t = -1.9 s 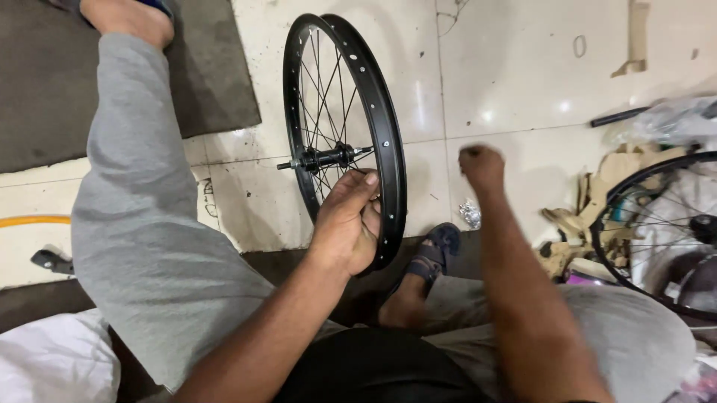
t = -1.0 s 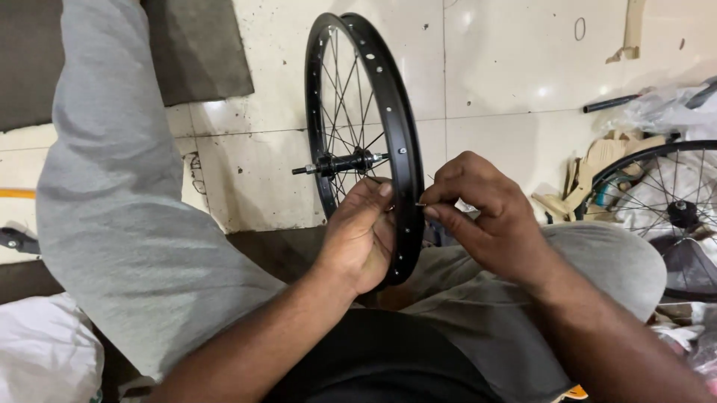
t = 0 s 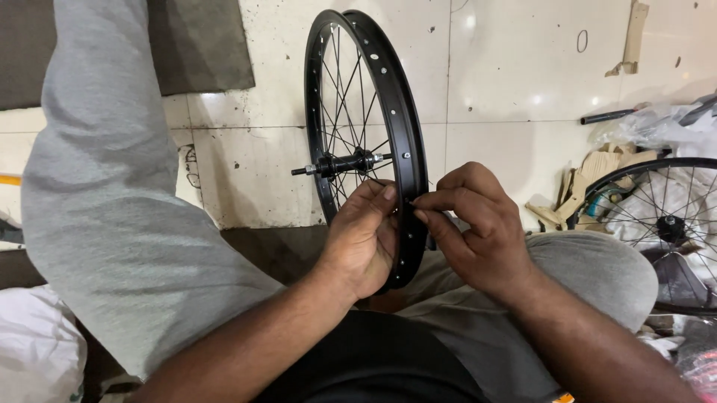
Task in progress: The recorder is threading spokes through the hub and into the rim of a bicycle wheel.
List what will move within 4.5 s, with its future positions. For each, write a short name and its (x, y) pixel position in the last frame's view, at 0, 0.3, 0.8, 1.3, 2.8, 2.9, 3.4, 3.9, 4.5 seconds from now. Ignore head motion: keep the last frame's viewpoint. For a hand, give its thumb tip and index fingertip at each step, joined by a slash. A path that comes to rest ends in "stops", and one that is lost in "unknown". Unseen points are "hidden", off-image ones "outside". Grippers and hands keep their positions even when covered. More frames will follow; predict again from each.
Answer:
black spoked bicycle wheel: (361, 157) (362, 157) (362, 159) (354, 156) (323, 166) stops
small silver spoke nipple: (411, 203) (410, 200) (411, 197) (418, 187) (398, 199) stops
left hand: (388, 188)/(393, 191) (392, 188)/(396, 192) (393, 188)/(398, 191) (398, 192)/(391, 176) (390, 201)/(392, 198) (390, 200)/(392, 197) (389, 199)/(393, 192) stops
right hand: (419, 212)/(420, 201) (418, 210)/(419, 200) (417, 203)/(426, 189) (421, 191)/(426, 173) (403, 213)/(408, 221) (406, 212)/(410, 219) (407, 212)/(412, 213) (407, 213)/(414, 214) (412, 208)/(415, 212)

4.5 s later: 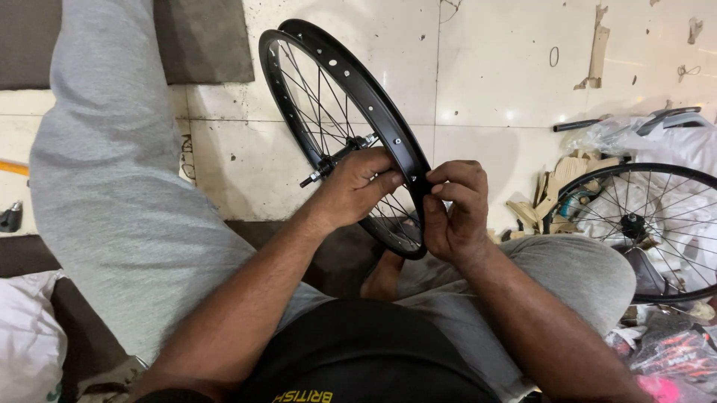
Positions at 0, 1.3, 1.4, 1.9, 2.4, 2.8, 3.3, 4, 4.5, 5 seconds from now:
black spoked bicycle wheel: (347, 143) (380, 135) (381, 140) (373, 172) (374, 179) (392, 181) (393, 174) (401, 172) (411, 167) (405, 168)
small silver spoke nipple: (413, 178) (410, 211) (415, 217) hidden hidden hidden hidden hidden hidden hidden
small silver spoke nipple: hidden hidden hidden (464, 116) (470, 140) (483, 151) (489, 207) (475, 199) (466, 197) (460, 189)
left hand: (405, 180)/(411, 173) (390, 146)/(394, 132) (398, 156)/(403, 137) (421, 196)/(418, 183) (428, 226)/(429, 215) (440, 224)/(445, 220) (443, 212)/(450, 210) (437, 207)/(443, 203) stops
right hand: (431, 187)/(437, 188) (441, 185)/(445, 185) (449, 177)/(453, 179) (472, 116)/(470, 112) (473, 143)/(471, 137) (486, 156)/(486, 149) (496, 210)/(492, 203) (479, 204)/(484, 192) (469, 205)/(473, 192) (464, 201)/(469, 187)

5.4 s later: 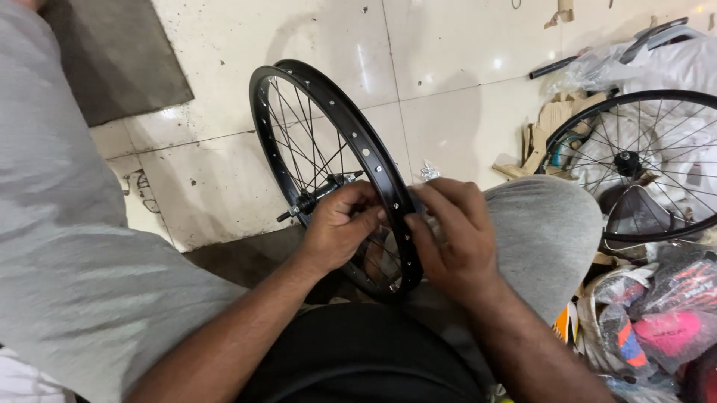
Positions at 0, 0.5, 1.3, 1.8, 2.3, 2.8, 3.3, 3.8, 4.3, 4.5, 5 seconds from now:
black spoked bicycle wheel: (333, 182) (335, 182) (322, 185) (327, 181) (324, 179) (318, 173) (314, 170) (314, 168) (316, 170) (316, 169) (306, 173)
small silver spoke nipple: (395, 206) (393, 207) (390, 210) (393, 206) (382, 200) (371, 188) (361, 178) (362, 176) (361, 175) (361, 173) (350, 170)
left hand: (384, 211)/(388, 206) (383, 213)/(389, 203) (382, 213)/(390, 205) (383, 211)/(394, 204) (375, 209)/(381, 202) (364, 198)/(371, 184) (350, 184)/(357, 185) (354, 182)/(360, 177) (350, 180)/(357, 177) (352, 179)/(358, 175) (343, 175)/(351, 171)
right hand: (409, 215)/(413, 190) (406, 224)/(406, 211) (400, 228)/(405, 215) (431, 210)/(457, 190) (418, 217)/(414, 210) (419, 218)/(413, 214) (420, 221)/(415, 214) (387, 250)/(403, 200) (387, 248)/(403, 198) (387, 245)/(403, 196) (377, 243)/(389, 195)

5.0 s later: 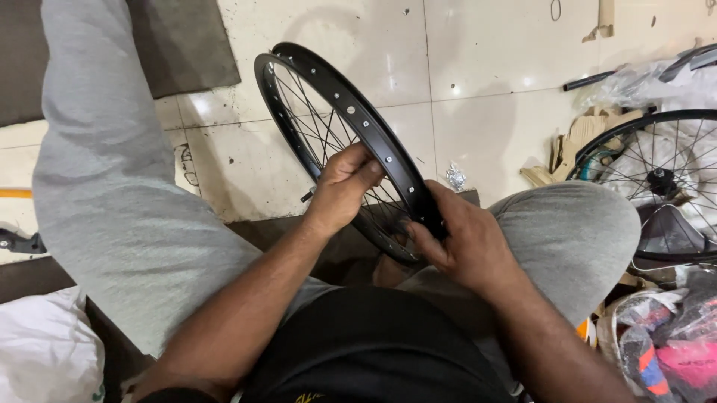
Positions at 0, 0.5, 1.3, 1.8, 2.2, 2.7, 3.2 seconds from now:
black spoked bicycle wheel: (350, 157) (348, 157) (352, 96) (365, 77) (362, 81) (371, 91) (383, 85)
small silver spoke nipple: (389, 159) (400, 144) hidden hidden hidden hidden hidden
left hand: (382, 163)/(390, 160) (286, 115)/(289, 109) (275, 130)/(253, 131) (310, 140)/(277, 117) (300, 140)/(277, 115) (304, 141)/(285, 115) (227, 94)/(254, 74)
right hand: (412, 226)/(427, 182) (415, 216)/(435, 173) (418, 145)/(417, 146) (420, 149)/(417, 152) (423, 140)/(418, 141) (440, 136)/(428, 144) (510, 96)/(463, 82)

